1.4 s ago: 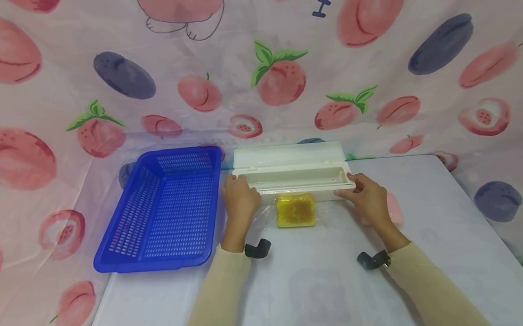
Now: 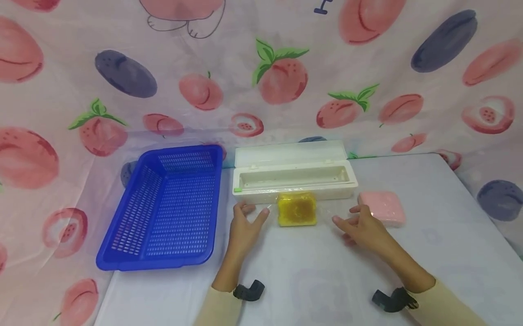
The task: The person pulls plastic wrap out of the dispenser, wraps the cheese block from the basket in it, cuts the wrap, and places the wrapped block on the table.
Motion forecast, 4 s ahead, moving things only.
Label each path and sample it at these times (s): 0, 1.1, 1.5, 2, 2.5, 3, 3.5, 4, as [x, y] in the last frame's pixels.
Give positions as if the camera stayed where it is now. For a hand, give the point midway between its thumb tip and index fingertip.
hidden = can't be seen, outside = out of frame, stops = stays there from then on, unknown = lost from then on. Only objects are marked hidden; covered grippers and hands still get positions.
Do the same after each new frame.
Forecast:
yellow cheese block: [297, 209] [304, 247] [305, 246] [303, 245] [303, 247] [303, 245] [301, 237] [300, 235]
clear plastic wrap sheet: [296, 210] [301, 247] [302, 246] [301, 245] [301, 253] [302, 252] [301, 247] [299, 237]
left hand: [257, 205] [258, 247] [273, 225] [277, 248] [286, 237] [292, 227] [283, 241] [297, 253]
right hand: [344, 212] [344, 235] [335, 263] [317, 233] [312, 231] [309, 228] [319, 239] [312, 256]

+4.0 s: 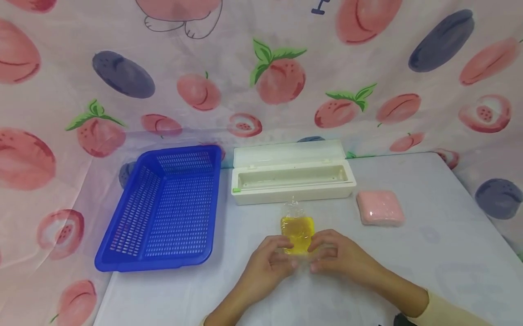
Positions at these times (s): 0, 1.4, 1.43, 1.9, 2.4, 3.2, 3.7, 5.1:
yellow cheese block: [297, 235] [296, 234] [297, 234] [295, 237] [299, 239] [303, 246] [302, 245] [292, 235]
left hand: [295, 253] [294, 258] [294, 258] [292, 248] [284, 218] [288, 236] [290, 244] [291, 251]
right hand: [311, 256] [306, 249] [305, 252] [303, 246] [301, 217] [306, 222] [309, 218] [306, 243]

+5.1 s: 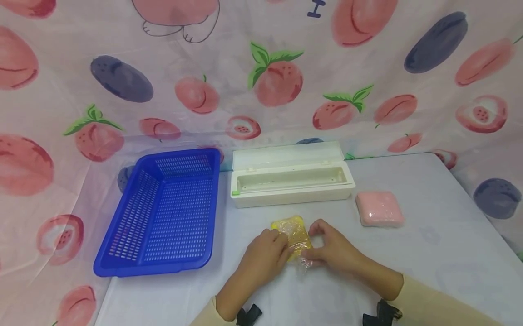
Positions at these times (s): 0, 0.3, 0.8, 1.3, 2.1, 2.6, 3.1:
yellow cheese block: [292, 237] [290, 236] [292, 237] [295, 242] [298, 244] [296, 260] [312, 260]
clear plastic wrap sheet: [295, 242] [292, 239] [295, 240] [296, 240] [298, 244] [296, 258] [312, 260]
left hand: [291, 253] [296, 263] [298, 255] [298, 251] [294, 249] [297, 265] [305, 250]
right hand: [306, 245] [306, 248] [302, 262] [301, 248] [302, 256] [303, 260] [316, 243]

